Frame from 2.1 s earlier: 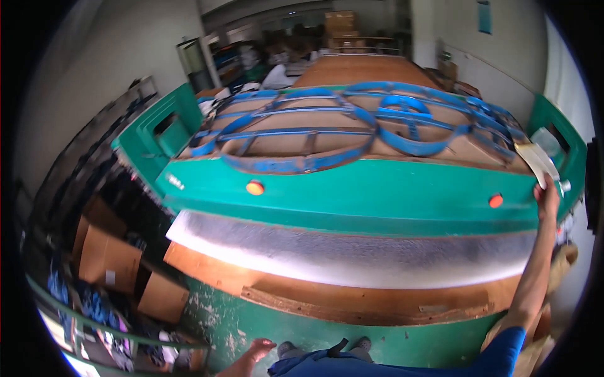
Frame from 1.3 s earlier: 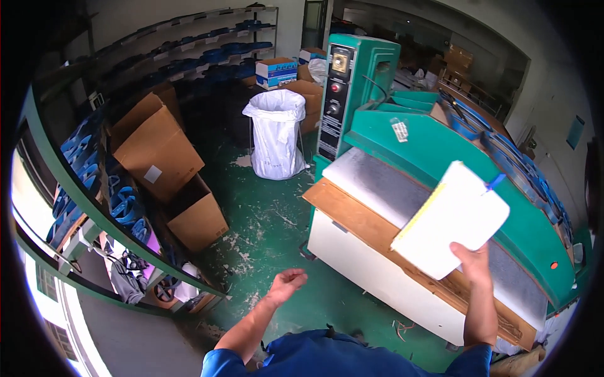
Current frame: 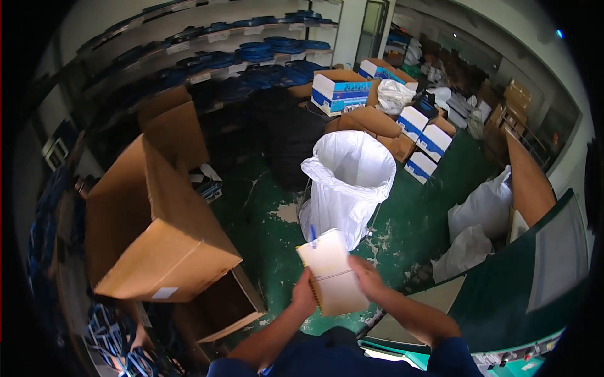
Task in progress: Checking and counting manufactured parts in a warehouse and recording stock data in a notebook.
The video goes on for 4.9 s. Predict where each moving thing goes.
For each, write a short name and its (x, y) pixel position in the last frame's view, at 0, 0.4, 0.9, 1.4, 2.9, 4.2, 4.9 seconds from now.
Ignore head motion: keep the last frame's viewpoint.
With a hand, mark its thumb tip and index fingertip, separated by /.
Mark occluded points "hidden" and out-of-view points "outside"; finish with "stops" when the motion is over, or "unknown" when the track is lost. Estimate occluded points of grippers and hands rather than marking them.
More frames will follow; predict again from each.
white spiral notebook: (332, 273) (384, 220) (430, 175) (454, 148) (464, 125) (513, 154) (513, 157)
ballpoint pen with blue cap: (314, 245) (369, 191) (421, 160) (449, 138) (456, 119) (515, 153) (526, 160)
left hand: (307, 268)/(320, 266) (364, 215)/(375, 218) (412, 172)/(421, 178) (442, 145)/(450, 152) (454, 124)/(459, 128) (510, 150)/(511, 152) (513, 156)/(513, 158)
right hand: (349, 259)/(339, 261) (397, 209)/(386, 212) (441, 168)/(434, 170) (462, 144)/(455, 146) (477, 130)/(476, 131) (518, 164)/(521, 167) (523, 158)/(524, 161)

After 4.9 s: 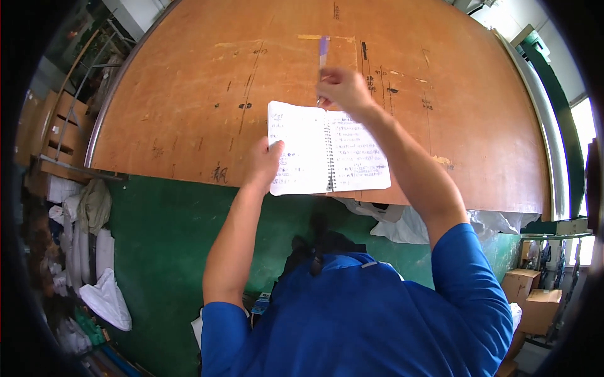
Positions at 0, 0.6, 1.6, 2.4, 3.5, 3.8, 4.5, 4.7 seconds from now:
white spiral notebook: (328, 152) (317, 140) (311, 137) (298, 137) stops
ballpoint pen with blue cap: (322, 69) (424, 122) (314, 131) (308, 118) (299, 125) stops
left hand: (282, 144)/(284, 143) (350, 183)/(352, 169) (275, 172)/(272, 167) (272, 151)/(269, 141) (267, 151)/(265, 139) (267, 150)/(266, 138) unknown
right hand: (321, 87)/(321, 81) (410, 115)/(411, 120) (306, 134)/(305, 111) (289, 113)/(294, 113) (284, 118)/(289, 118) stops

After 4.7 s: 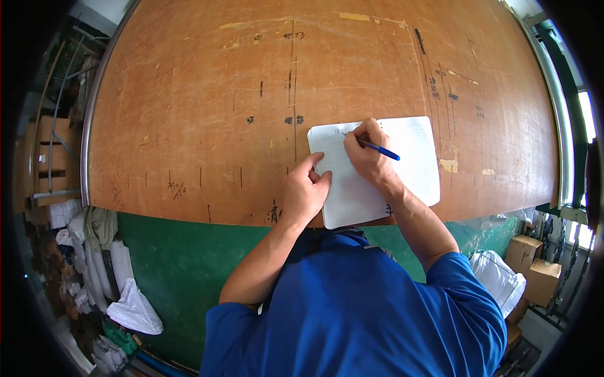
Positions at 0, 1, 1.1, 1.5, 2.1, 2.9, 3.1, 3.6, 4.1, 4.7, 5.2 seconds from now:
ballpoint pen with blue cap: (371, 146) (375, 145) (374, 144) (358, 149) (354, 151) (353, 151) (356, 150) (356, 150) (356, 151) (357, 150) (362, 149)
right hand: (350, 134)/(358, 137) (355, 132)/(361, 136) (354, 131)/(360, 135) (333, 143)/(339, 143) stops

